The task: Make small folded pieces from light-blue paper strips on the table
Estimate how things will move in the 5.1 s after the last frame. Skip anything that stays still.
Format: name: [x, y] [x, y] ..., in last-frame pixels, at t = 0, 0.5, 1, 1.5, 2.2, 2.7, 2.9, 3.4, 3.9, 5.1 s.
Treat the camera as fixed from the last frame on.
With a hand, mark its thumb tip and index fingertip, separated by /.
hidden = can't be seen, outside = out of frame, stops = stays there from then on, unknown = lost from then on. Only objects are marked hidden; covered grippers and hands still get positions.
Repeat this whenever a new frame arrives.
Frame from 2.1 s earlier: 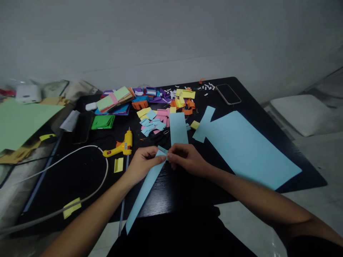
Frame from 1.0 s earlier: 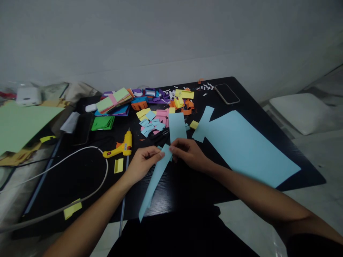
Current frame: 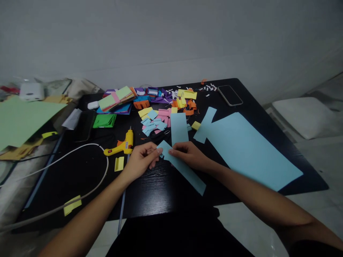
long folded light-blue paper strip: [182, 167] [187, 175] [187, 176] [187, 175] [188, 175] [188, 175] [187, 175] [188, 178] [184, 175] [169, 162]
left hand: [165, 149]/[160, 157] [168, 157]/[165, 161] [167, 158]/[165, 161] [166, 158]/[169, 151] [167, 158]/[169, 152] [167, 158]/[169, 151] [167, 158]/[169, 152] [164, 155]/[162, 161] [162, 153]/[160, 159] [156, 153]/[155, 155]
right hand: [167, 152]/[172, 160] [168, 151]/[170, 155] [167, 154]/[171, 157] [168, 153]/[170, 156] [167, 155]/[170, 157] [167, 155]/[170, 157] [167, 154]/[170, 158] [165, 156]/[170, 159] [166, 151]/[170, 158] [172, 160]/[176, 166]

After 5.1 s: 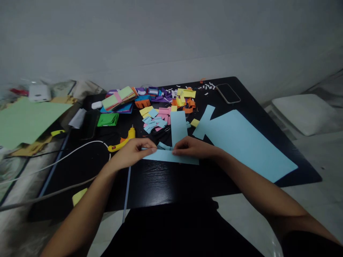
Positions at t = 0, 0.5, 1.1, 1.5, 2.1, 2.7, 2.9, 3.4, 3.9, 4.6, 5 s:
long folded light-blue paper strip: [169, 156] [166, 170] [170, 168] [170, 168] [169, 169] [170, 169] [166, 169] stops
left hand: [156, 148]/[156, 151] [156, 168]/[157, 168] [158, 177]/[167, 169] [165, 177]/[167, 167] [162, 169]/[167, 166] [164, 176]/[171, 170] [161, 183]/[173, 170] [173, 184]/[177, 171] [153, 191]/[154, 176] [146, 191]/[149, 179] [146, 191]/[148, 178]
right hand: [171, 154]/[175, 160] [181, 165]/[176, 166] [183, 170]/[176, 169] [181, 170]/[176, 168] [179, 164]/[174, 165] [184, 172]/[173, 173] [196, 178]/[184, 172] [189, 178]/[180, 170] [184, 181]/[178, 172] [156, 175]/[158, 177] [182, 171]/[184, 177]

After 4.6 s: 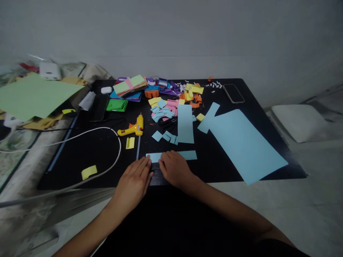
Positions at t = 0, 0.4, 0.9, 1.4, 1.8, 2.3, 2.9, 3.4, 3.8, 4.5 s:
left hand: [152, 173]/[154, 162] [151, 173]/[154, 162] [154, 164]/[155, 161] [171, 159]/[171, 161] [153, 160]/[151, 163] [149, 160]/[148, 164] [155, 162]/[154, 167] [154, 161]/[153, 166] [141, 160]/[141, 164] [155, 144]/[156, 143]
right hand: [161, 160]/[162, 163] [185, 159]/[186, 164] [196, 154]/[198, 159] [181, 155]/[181, 159] [181, 155]/[182, 159] [174, 157]/[173, 160] [194, 155]/[194, 159] [183, 156]/[183, 160] [184, 157]/[184, 160] [179, 158]/[175, 153]

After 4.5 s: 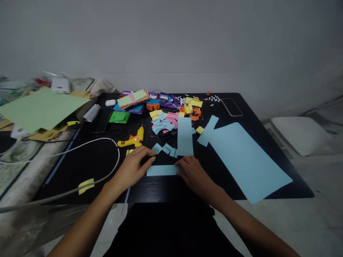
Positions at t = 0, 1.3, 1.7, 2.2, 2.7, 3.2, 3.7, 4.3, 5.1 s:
long folded light-blue paper strip: [169, 170] [171, 155] [171, 167] [173, 171] [167, 171] [160, 169] [159, 169] [157, 168] [156, 170]
left hand: [154, 158]/[156, 156] [162, 136]/[157, 142] [169, 141]/[165, 151] [172, 144]/[168, 147] [175, 150]/[172, 147] [174, 151]/[173, 149] [175, 149]/[172, 153] [175, 150]/[172, 152] [173, 147]/[171, 151]
right hand: [179, 172]/[175, 166] [170, 153]/[173, 152] [174, 144]/[171, 144] [174, 146]/[172, 140] [174, 147]/[171, 141] [174, 146]/[174, 143] [175, 144]/[174, 141] [174, 145]/[174, 144] [173, 149]/[171, 144]

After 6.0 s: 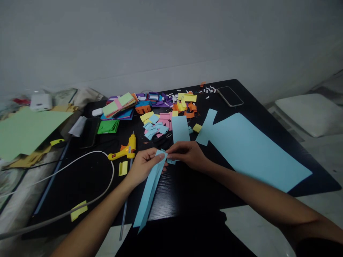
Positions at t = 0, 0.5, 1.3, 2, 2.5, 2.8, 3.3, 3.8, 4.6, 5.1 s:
long folded light-blue paper strip: [150, 188] [150, 188] [151, 187] [154, 189] [152, 183] [152, 184] [161, 154] [155, 134] [174, 161] [176, 161]
left hand: [166, 155]/[166, 158] [167, 155]/[165, 159] [166, 155]/[162, 160] [166, 155]/[166, 161] [168, 155]/[161, 160] [170, 157]/[162, 162] [165, 155]/[159, 159] [140, 137]/[137, 139] [156, 145]/[155, 157] [157, 147]/[158, 157]
right hand: [167, 158]/[166, 153] [167, 159]/[167, 154] [167, 158]/[168, 156] [167, 155]/[170, 157] [169, 150]/[171, 153] [168, 155]/[169, 156] [176, 135]/[179, 139] [180, 133]/[183, 137] [163, 160]/[166, 166] [165, 162]/[168, 166]

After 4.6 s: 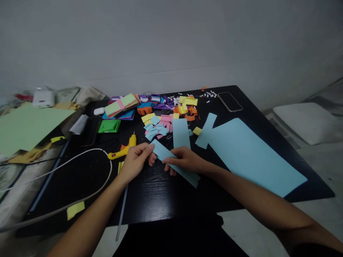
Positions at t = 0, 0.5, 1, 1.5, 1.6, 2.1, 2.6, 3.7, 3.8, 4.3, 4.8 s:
long folded light-blue paper strip: [174, 163] [176, 163] [182, 172] [185, 175] [187, 177] [188, 180] [188, 176] [190, 179] [189, 179] [189, 180] [186, 176]
left hand: [156, 146]/[155, 157] [158, 148]/[158, 158] [163, 153]/[160, 161] [165, 156]/[163, 163] [166, 157]/[164, 165] [168, 160]/[165, 168] [165, 159]/[166, 156] [164, 160]/[168, 159] [164, 160]/[167, 158] [163, 156]/[163, 162] [162, 154]/[161, 160]
right hand: [163, 161]/[165, 167] [165, 163]/[168, 168] [165, 156]/[169, 161] [166, 155]/[169, 160] [166, 155]/[169, 159] [166, 155]/[167, 158] [166, 156]/[167, 159] [166, 159]/[170, 162] [166, 159]/[170, 162] [165, 159]/[169, 163] [164, 162]/[170, 166]

